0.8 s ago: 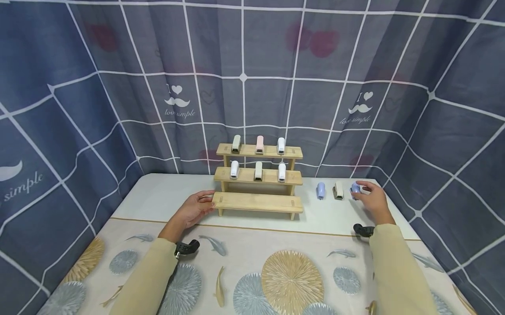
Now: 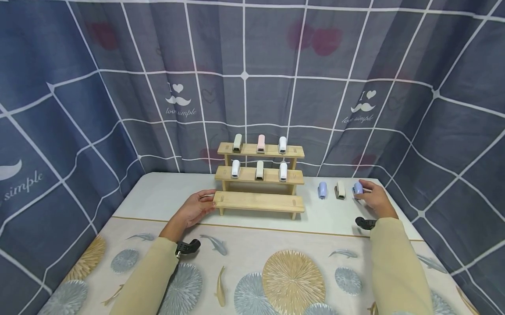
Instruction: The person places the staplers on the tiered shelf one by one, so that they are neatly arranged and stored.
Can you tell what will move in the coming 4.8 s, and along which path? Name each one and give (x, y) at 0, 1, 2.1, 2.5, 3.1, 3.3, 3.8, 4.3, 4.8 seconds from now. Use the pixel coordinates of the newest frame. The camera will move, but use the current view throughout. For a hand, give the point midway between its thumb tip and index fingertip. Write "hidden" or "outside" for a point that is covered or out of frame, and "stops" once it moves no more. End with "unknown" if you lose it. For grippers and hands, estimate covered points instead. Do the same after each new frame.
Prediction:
blue mini stapler: (358, 189) (358, 189) (357, 190) (350, 190) (338, 196) (333, 198) (315, 204) (295, 208) (275, 210)
right hand: (359, 189) (359, 191) (357, 191) (350, 190) (339, 195) (334, 198) (316, 204) (295, 208) (274, 210)

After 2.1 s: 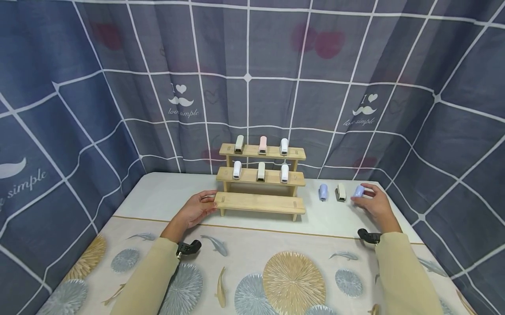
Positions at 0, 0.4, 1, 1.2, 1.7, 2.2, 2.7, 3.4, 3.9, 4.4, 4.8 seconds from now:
blue mini stapler: (358, 192) (351, 193) (339, 198) (334, 200) (316, 206) (296, 209) (276, 211) (253, 204) (240, 199) (236, 196) (234, 196)
right hand: (357, 193) (351, 192) (340, 198) (335, 200) (317, 206) (296, 210) (275, 212) (251, 205) (238, 201) (232, 197) (230, 197)

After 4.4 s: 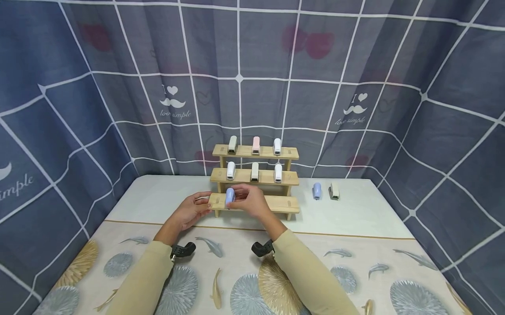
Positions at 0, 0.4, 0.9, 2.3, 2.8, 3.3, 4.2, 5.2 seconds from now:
right hand: (225, 198) (224, 198) (224, 198) (252, 204) (282, 204) (315, 197) (335, 189) (334, 190)

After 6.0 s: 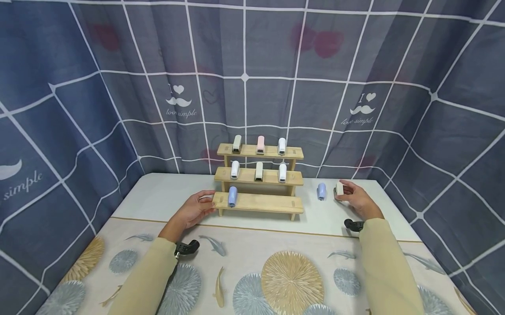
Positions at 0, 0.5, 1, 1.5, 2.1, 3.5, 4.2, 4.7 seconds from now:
cream mini stapler: (339, 190) (339, 190) (339, 189) (336, 192) (328, 197) (295, 205) (273, 201) (260, 198)
right hand: (339, 190) (338, 190) (338, 191) (335, 193) (327, 198) (294, 206) (271, 202) (257, 200)

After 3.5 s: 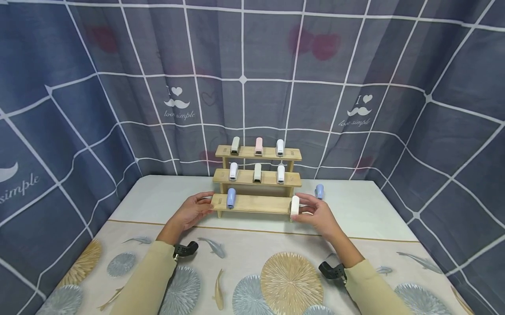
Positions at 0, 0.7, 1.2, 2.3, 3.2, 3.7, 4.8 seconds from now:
cream mini stapler: (294, 206) (272, 202) (259, 199) stops
right hand: (293, 207) (269, 204) (256, 201) (253, 199) (255, 199) (271, 203) (316, 197)

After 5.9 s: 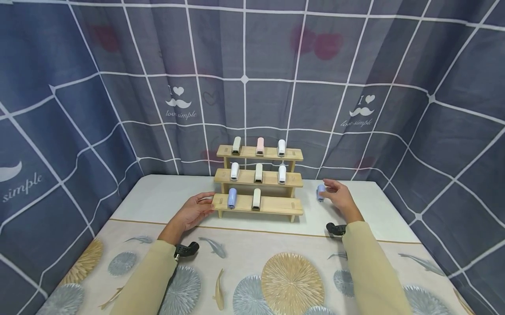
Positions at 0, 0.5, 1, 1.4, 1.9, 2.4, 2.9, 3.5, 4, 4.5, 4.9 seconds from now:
blue mini stapler: (320, 192) (320, 191) (320, 191) (321, 192) (320, 192) (319, 192) (320, 192) (319, 195) (313, 199) (310, 198) (304, 199)
right hand: (321, 188) (319, 190) (319, 190) (319, 190) (319, 190) (317, 192) (318, 192) (317, 194) (311, 199) (309, 198) (304, 201)

